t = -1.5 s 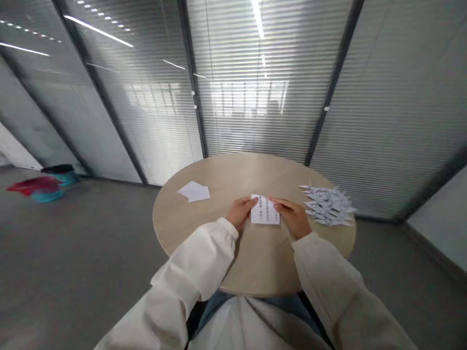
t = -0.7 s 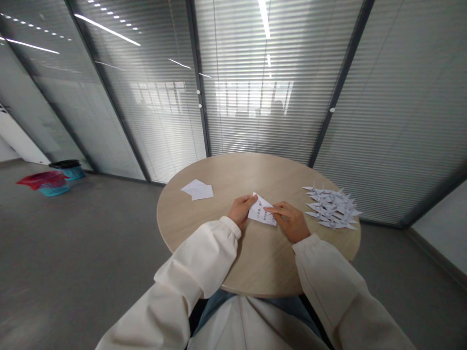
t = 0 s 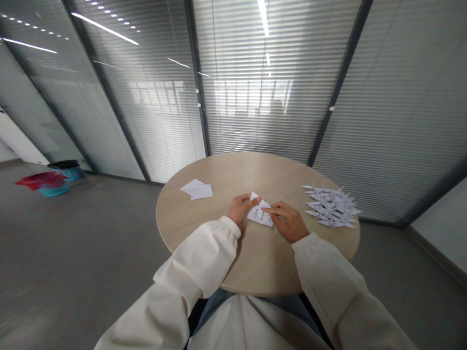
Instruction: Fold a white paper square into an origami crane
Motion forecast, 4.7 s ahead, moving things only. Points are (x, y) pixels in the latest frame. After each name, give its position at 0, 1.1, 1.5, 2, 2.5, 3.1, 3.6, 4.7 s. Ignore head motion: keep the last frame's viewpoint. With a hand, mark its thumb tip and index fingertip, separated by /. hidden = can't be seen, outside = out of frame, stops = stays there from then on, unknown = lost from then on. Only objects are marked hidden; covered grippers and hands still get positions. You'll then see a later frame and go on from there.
white paper square with printed text: (260, 212) (263, 217) (264, 218) (264, 218) (264, 218) (263, 218) (264, 217) (264, 221)
left hand: (263, 200)/(259, 202) (269, 203)/(266, 206) (268, 201)/(265, 204) (268, 201)/(265, 204) (269, 202)/(264, 207) (263, 198)/(262, 208) (270, 206)/(265, 209) (271, 211)/(268, 213)
right hand: (273, 214)/(262, 210) (267, 214)/(267, 219) (268, 214)/(268, 220) (268, 215)/(267, 220) (268, 215)/(267, 218) (267, 215)/(266, 220) (268, 214)/(267, 217) (269, 215)/(269, 224)

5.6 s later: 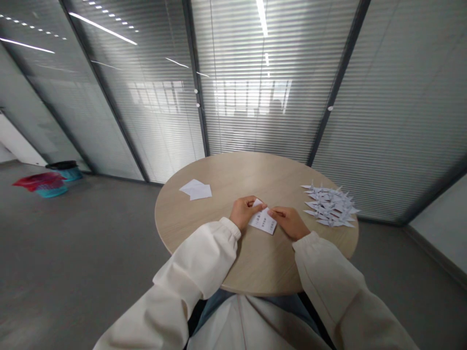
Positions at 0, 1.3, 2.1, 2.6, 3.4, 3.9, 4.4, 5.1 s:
left hand: (268, 206)/(264, 209) (267, 205)/(263, 202) (268, 209)/(264, 207) (269, 208)/(266, 204) (268, 206)/(264, 206) (267, 204)/(263, 203) (266, 202)/(262, 203) (258, 195)/(257, 197)

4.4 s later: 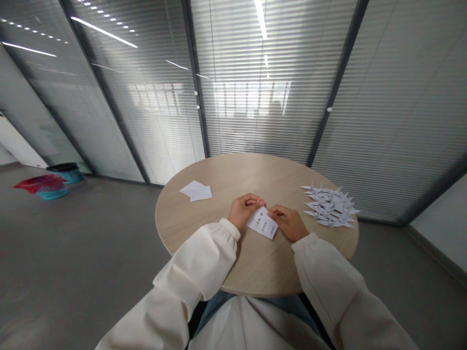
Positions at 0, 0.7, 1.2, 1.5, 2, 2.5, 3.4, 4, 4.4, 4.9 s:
white paper square with printed text: (263, 223) (261, 216) (261, 213) (264, 210) (267, 218) (270, 224) (266, 206) (261, 202) (264, 204) (267, 209)
left hand: (266, 203)/(262, 204) (258, 196)/(257, 198) (254, 194)/(253, 194) (254, 193)/(253, 192) (259, 199)/(258, 200) (271, 214)/(269, 219) (263, 202)/(261, 209) (261, 198)/(258, 206) (264, 202)/(261, 207) (269, 211)/(270, 211)
right hand: (269, 212)/(267, 216) (272, 210)/(270, 215) (273, 210)/(272, 214) (278, 205)/(275, 207) (277, 205)/(276, 210) (275, 206)/(273, 210) (274, 208)/(267, 199) (269, 215)/(265, 210) (268, 212)/(266, 211) (271, 210)/(274, 209)

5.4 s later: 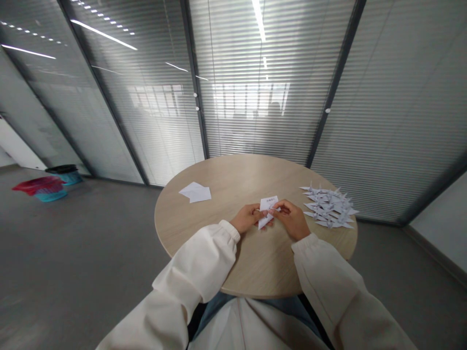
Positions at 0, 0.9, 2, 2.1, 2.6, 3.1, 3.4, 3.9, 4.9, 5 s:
white paper square with printed text: (267, 211) (268, 211) (272, 212) (273, 210) (274, 205) stops
left hand: (270, 214)/(272, 214) (274, 222)/(273, 218) (276, 227)/(274, 223) (275, 225)/(272, 220) (263, 204)/(262, 201) (261, 203)/(261, 201) (261, 203)/(261, 202) (264, 205)/(263, 205) (262, 200)/(266, 208) (261, 199)/(266, 208)
right hand: (271, 211)/(274, 210) (270, 211)/(279, 203) (272, 211)/(276, 202) (274, 208)/(278, 200) stops

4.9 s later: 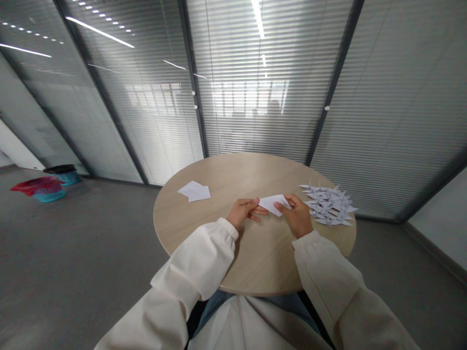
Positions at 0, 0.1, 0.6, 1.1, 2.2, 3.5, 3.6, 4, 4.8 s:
left hand: (261, 198)/(265, 206) (260, 197)/(265, 206) (257, 194)/(267, 209) (267, 204)/(268, 216) (274, 215)/(274, 219) (277, 221)/(277, 229) (277, 222)/(277, 228) (277, 222)/(277, 231) (273, 212)/(271, 223)

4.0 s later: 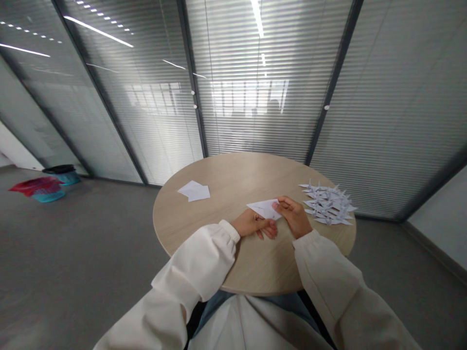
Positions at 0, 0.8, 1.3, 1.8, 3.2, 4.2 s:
white paper square with printed text: (266, 208) (270, 201) (270, 204) (268, 211) (264, 219) (267, 205)
left hand: (277, 222)/(277, 231) (273, 212)/(271, 222) (269, 209)/(265, 217) (266, 207)/(263, 211) (259, 198)/(255, 210) (267, 214)/(262, 187)
right hand: (274, 205)/(272, 204) (276, 202)/(275, 201) (271, 207)/(272, 203) (268, 213)/(269, 211) (263, 223)/(262, 218) (273, 205)/(271, 207)

